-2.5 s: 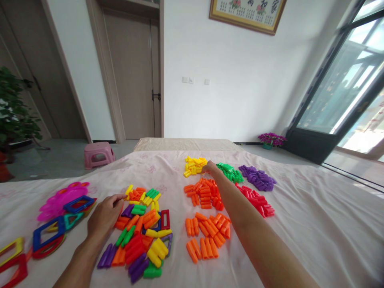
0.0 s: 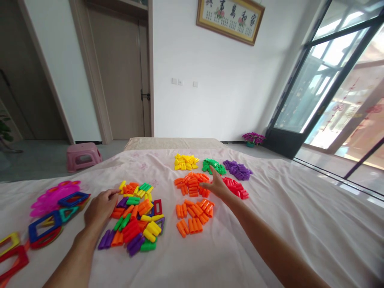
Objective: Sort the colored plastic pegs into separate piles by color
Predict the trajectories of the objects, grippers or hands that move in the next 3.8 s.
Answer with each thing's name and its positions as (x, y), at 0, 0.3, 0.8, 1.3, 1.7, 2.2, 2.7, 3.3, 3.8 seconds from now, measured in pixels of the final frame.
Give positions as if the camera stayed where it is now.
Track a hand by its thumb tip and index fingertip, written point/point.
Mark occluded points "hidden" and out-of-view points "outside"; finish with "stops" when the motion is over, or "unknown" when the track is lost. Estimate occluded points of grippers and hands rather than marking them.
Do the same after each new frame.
pile of light orange pegs: (194, 216) (194, 216) (194, 216) (194, 216) (194, 216) (194, 216) (194, 216) (196, 215) (195, 204)
left hand: (117, 193)/(118, 191) (117, 193)/(119, 192) (117, 193)/(118, 192) (118, 193)/(118, 192) (118, 193)/(118, 191) (118, 193)/(118, 192) (116, 193)/(117, 191) (202, 233)/(196, 203) (200, 211)/(196, 192)
right hand: (199, 183)/(208, 165) (198, 193)/(206, 172) (194, 195)/(203, 173) (190, 192)/(199, 171) (188, 189)/(197, 170) (193, 191)/(200, 170) (195, 187)/(202, 171) (204, 197)/(198, 199) (198, 193)/(195, 198)

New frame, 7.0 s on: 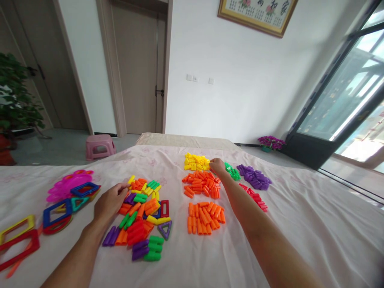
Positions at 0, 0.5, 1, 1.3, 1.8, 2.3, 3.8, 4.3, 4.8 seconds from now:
bunch of yellow pegs: (208, 164) (203, 162) (198, 160) hidden hidden hidden hidden hidden hidden
yellow plastic peg: (164, 221) (164, 221) (164, 221) (164, 221) (160, 219) (155, 216) (192, 158) hidden hidden

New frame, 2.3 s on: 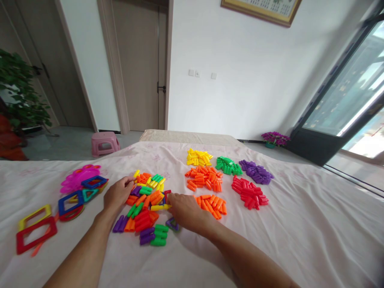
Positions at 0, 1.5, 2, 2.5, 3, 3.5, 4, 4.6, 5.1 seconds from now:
yellow plastic peg: (160, 207) (194, 154) hidden hidden hidden hidden hidden hidden hidden
right hand: (170, 209)/(169, 204) (196, 157)/(193, 155) (172, 185)/(167, 186) (196, 162)/(196, 163) (194, 165)/(194, 164) (191, 158)/(191, 157) (193, 156)/(192, 153) (161, 210)/(162, 204) (160, 212)/(161, 208)

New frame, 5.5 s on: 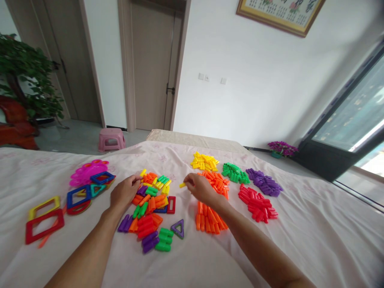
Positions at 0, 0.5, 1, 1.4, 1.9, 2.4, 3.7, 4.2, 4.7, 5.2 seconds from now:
yellow plastic peg: (183, 185) (202, 164) hidden hidden hidden hidden hidden hidden hidden hidden
small bunch of orange pegs: (161, 201) (161, 201) (161, 201) (160, 199) (179, 200) (188, 223) (203, 211) hidden hidden hidden
bunch of red pegs: (146, 227) (146, 227) (146, 227) (146, 227) (146, 227) (146, 227) (146, 227) (146, 227) (147, 228) (156, 226)
right hand: (188, 183)/(184, 183) (204, 165)/(202, 164) (181, 179)/(178, 178) (159, 206)/(157, 194) (182, 194)/(178, 188) (194, 217)/(189, 210) (209, 212)/(203, 209) (192, 217)/(183, 214) (156, 241)/(146, 237) (159, 237)/(156, 218)

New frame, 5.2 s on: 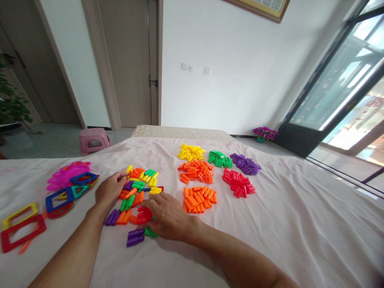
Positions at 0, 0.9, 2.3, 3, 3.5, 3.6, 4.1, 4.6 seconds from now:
bunch of red pegs: (144, 214) (237, 166) hidden hidden hidden hidden hidden hidden
small cluster of yellow pegs: (155, 190) (155, 190) (155, 190) (181, 154) (192, 150) (193, 151) hidden hidden
right hand: (146, 223)/(142, 207) (235, 165)/(236, 163) (165, 187)/(162, 183) (185, 157)/(181, 153) (195, 153)/(194, 149) (196, 153)/(195, 149) (182, 157)/(178, 155) (150, 175)/(149, 167)

